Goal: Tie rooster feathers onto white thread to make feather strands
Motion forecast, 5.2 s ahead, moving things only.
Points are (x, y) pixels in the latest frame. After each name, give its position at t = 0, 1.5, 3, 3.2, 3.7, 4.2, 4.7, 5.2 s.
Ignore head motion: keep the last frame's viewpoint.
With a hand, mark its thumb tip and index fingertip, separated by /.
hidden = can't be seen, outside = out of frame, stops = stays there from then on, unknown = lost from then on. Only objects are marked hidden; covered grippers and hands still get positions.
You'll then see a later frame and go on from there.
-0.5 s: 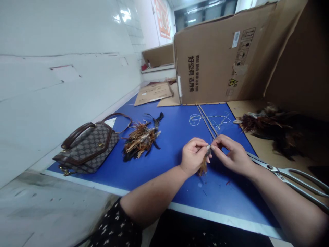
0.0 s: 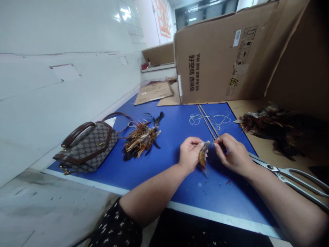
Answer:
small brown feather tuft: (204, 157) (201, 154) (209, 170) (208, 172) (209, 171) (209, 172) (212, 169) (211, 167)
left hand: (207, 142)/(200, 143) (204, 140)/(198, 141) (214, 151)/(210, 150) (214, 154)/(210, 154) (215, 154)/(210, 153) (213, 156)/(208, 156) (210, 153)/(206, 152) (210, 152)/(206, 151)
right hand: (216, 146)/(216, 146) (211, 150)/(213, 151) (215, 149)/(213, 150) (217, 152)/(211, 151) (213, 149)/(208, 153) (213, 151)/(215, 154) (214, 154)/(215, 157) (214, 155)/(217, 159)

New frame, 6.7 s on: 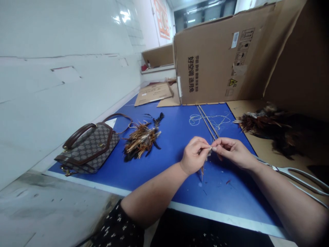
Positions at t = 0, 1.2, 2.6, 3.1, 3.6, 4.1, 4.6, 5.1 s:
small brown feather tuft: (204, 165) (207, 161) (209, 158) (212, 165) (211, 171) (213, 171) (210, 166) (211, 166)
left hand: (210, 148)/(211, 150) (207, 147)/(207, 148) (208, 148)/(206, 149) (211, 156)/(212, 157) (221, 162)/(215, 161) (219, 160)/(213, 158) (215, 154)/(209, 153) (212, 150)/(206, 149)
right hand: (214, 149)/(212, 149) (214, 148)/(214, 147) (216, 145)/(215, 141) (218, 142)/(217, 139) (214, 144)/(213, 142) (213, 143)/(211, 141) (222, 138)/(223, 138) (209, 155)/(210, 160)

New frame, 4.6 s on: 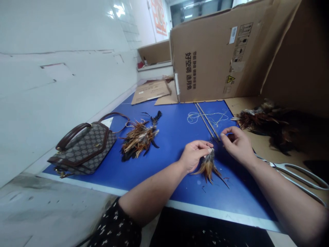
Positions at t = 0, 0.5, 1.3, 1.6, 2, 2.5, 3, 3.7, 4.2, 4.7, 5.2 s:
left hand: (213, 152)/(208, 151) (210, 148)/(205, 147) (211, 147)/(206, 147) (213, 151)/(207, 150) (215, 154)/(209, 154) (212, 151)/(206, 152) (207, 148)/(205, 149) (209, 148)/(204, 148) (205, 146)/(205, 148) (207, 148)/(208, 150) (207, 147)/(208, 148)
right hand: (221, 135)/(221, 135) (207, 153)/(209, 158) (210, 147)/(213, 151) (211, 149)/(210, 152) (213, 146)/(216, 150) (213, 144)/(215, 148) (212, 151)/(213, 155) (212, 147)/(210, 146) (209, 145)/(209, 145) (211, 145)/(209, 145) (211, 147)/(212, 148)

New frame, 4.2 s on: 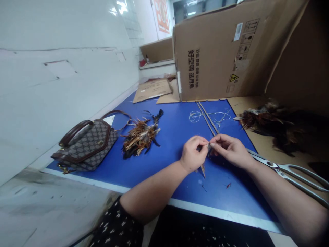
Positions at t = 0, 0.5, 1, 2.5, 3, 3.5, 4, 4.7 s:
small brown feather tuft: (205, 161) (205, 161) (206, 161) (208, 161) (186, 150) (186, 143) (189, 143) (197, 150)
large silver scissors: (283, 169) (283, 169) (283, 169) (283, 169) (283, 169) hidden hidden (218, 166)
left hand: (207, 145)/(207, 148) (209, 148)/(210, 150) (210, 146)/(211, 148) (214, 146)/(211, 147) (194, 136)/(193, 137) (194, 129)/(191, 132) (195, 129)/(192, 131) (203, 136)/(201, 137)
right hand: (212, 145)/(211, 145) (213, 145)/(211, 144) (213, 146)/(214, 147) (214, 144)/(214, 144) (244, 146)/(247, 146) unknown

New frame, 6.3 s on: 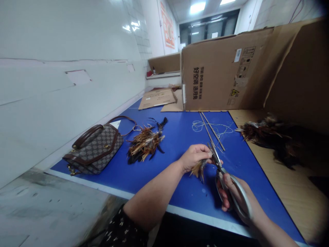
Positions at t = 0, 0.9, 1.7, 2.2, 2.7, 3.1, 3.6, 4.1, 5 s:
small brown feather tuft: (199, 167) (197, 165) (202, 165) (198, 153) hidden hidden hidden hidden hidden
large silver scissors: (224, 176) (251, 172) (263, 174) (271, 176) stops
thin wooden stick: (207, 129) (207, 129) (207, 129) (207, 129) (207, 129) (207, 129) (207, 129) (207, 129) (214, 123)
white thread: (198, 126) (198, 126) (198, 126) (198, 126) (198, 126) (198, 126) (198, 126) (198, 126) (206, 126)
left hand: (215, 155)/(210, 156) (207, 154)/(205, 154) (214, 155)/(212, 156) (205, 140)/(203, 140) (166, 131)/(166, 132) (160, 143)/(148, 133) (153, 138)/(152, 131) (170, 140)/(169, 131) (210, 150)/(204, 145)
right hand: (222, 175)/(218, 186) (235, 182)/(242, 183) unknown

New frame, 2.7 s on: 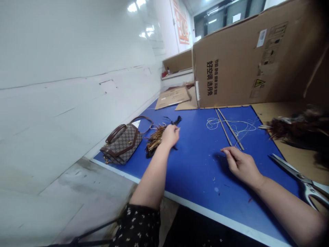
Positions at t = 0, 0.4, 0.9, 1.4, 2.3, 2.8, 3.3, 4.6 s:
thin wooden stick: (223, 128) (223, 128) (223, 128) (223, 128) (229, 120) (222, 124) (207, 130) (159, 189)
white thread: (213, 123) (213, 123) (213, 123) (213, 123) (221, 124) (213, 129) hidden hidden
left hand: (178, 130)/(179, 130) (173, 141)/(163, 131) (167, 136)/(166, 129) (183, 138)/(182, 129) (225, 149)/(219, 143) (213, 119)/(209, 120) unknown
right hand: (226, 154)/(222, 152) (222, 156)/(220, 156) (220, 157)/(218, 159) (230, 146)/(235, 148) (254, 136)/(251, 144) (249, 139)/(248, 147) (235, 147)/(237, 154) (204, 152)/(200, 152)

